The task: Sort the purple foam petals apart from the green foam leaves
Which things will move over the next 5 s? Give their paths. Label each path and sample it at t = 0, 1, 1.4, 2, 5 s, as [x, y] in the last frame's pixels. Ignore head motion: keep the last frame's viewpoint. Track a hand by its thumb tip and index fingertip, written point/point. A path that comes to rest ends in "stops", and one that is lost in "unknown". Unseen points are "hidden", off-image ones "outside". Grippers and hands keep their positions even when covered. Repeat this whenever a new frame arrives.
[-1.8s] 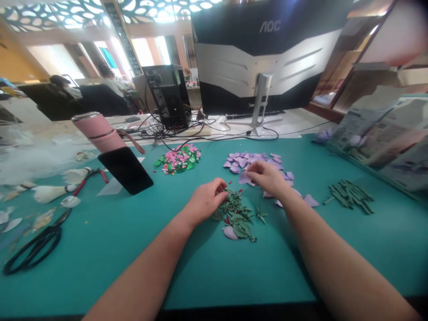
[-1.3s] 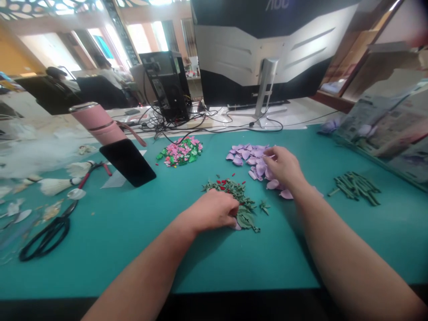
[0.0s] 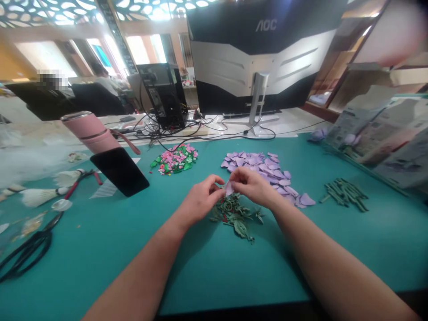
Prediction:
pile of green leaves with red bits: [235, 213] [234, 215] [228, 214] [215, 210] [228, 212]
left hand: [225, 190]/[224, 187] [223, 186]/[223, 177] [218, 183]/[220, 176] [214, 181]/[219, 176] outside
right hand: [233, 184]/[232, 182] [226, 190]/[219, 186] [242, 246]/[238, 192] [219, 209]/[219, 185] [351, 180]/[347, 176]

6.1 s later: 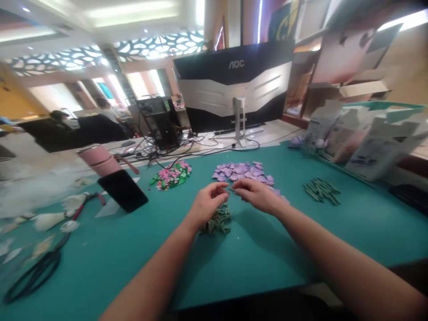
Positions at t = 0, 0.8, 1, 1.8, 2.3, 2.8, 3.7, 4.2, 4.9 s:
short green stem piece: [231, 189] [216, 192] [213, 191] [211, 192] [215, 192] stops
left hand: [229, 195]/[229, 186] [215, 196]/[217, 194] [212, 195]/[214, 190] [211, 194]/[212, 192] [211, 196]/[216, 192] stops
right hand: [235, 191]/[233, 192] [220, 187]/[218, 187] [228, 191]/[224, 192] [230, 200]/[229, 202] [223, 193]/[221, 192] [220, 193]/[219, 193] stops

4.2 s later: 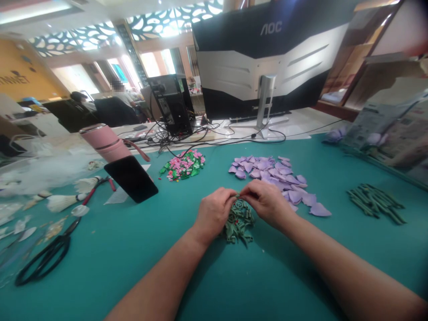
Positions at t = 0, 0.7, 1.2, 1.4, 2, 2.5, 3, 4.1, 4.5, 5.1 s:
short green stem piece: [237, 195] [236, 193] [237, 195] [236, 194] [230, 187] [222, 182] [220, 180] [217, 177] stops
small red connector pin: [239, 195] [239, 193] [239, 194] [239, 193] [231, 183] [223, 177] [221, 175] [218, 173] stops
left hand: [234, 198]/[238, 197] [234, 197]/[239, 194] [235, 198]/[240, 197] [235, 198]/[239, 196] [231, 191]/[235, 189] [224, 184]/[227, 184] [222, 183]/[224, 182] [224, 180]/[221, 179] stops
right hand: [243, 195]/[242, 199] [242, 194]/[240, 195] [241, 195]/[240, 198] [241, 194]/[239, 197] [247, 189]/[241, 187] [252, 193]/[249, 195] [244, 223]/[243, 222] [246, 206]/[248, 200] [355, 174]/[345, 176] [365, 204]/[362, 204]

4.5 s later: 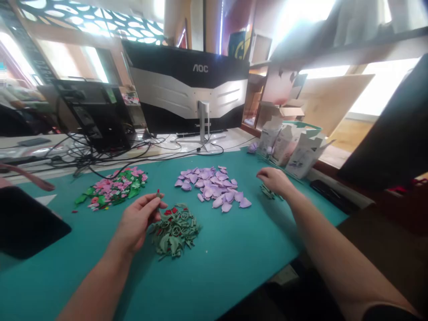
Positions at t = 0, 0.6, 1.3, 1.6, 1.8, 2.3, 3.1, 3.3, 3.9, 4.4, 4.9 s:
short green stem piece: [158, 195] [158, 195] [164, 200] [164, 202] [164, 201] [172, 203] [177, 204] stops
small red connector pin: [158, 191] [159, 191] [165, 196] [165, 198] [165, 197] [173, 199] [179, 201] [178, 203] hidden hidden hidden
green stem piece: hidden [266, 187] [243, 182] [188, 185] [184, 194] [185, 196] [182, 198] [181, 200] [179, 203] stops
left hand: [165, 198]/[162, 197] [165, 198]/[163, 197] [166, 204]/[168, 203] [166, 206]/[166, 204] [167, 205]/[167, 204] [173, 207]/[174, 205] [179, 210]/[179, 207] stops
right hand: [259, 175]/[256, 178] [269, 194]/[269, 195] [245, 188]/[247, 188] [190, 187]/[189, 185] [185, 195]/[184, 192] [183, 190]/[188, 192] [182, 190]/[186, 193] [182, 192]/[184, 195] [180, 195]/[183, 197] [178, 197]/[182, 199] [177, 200]/[180, 202]

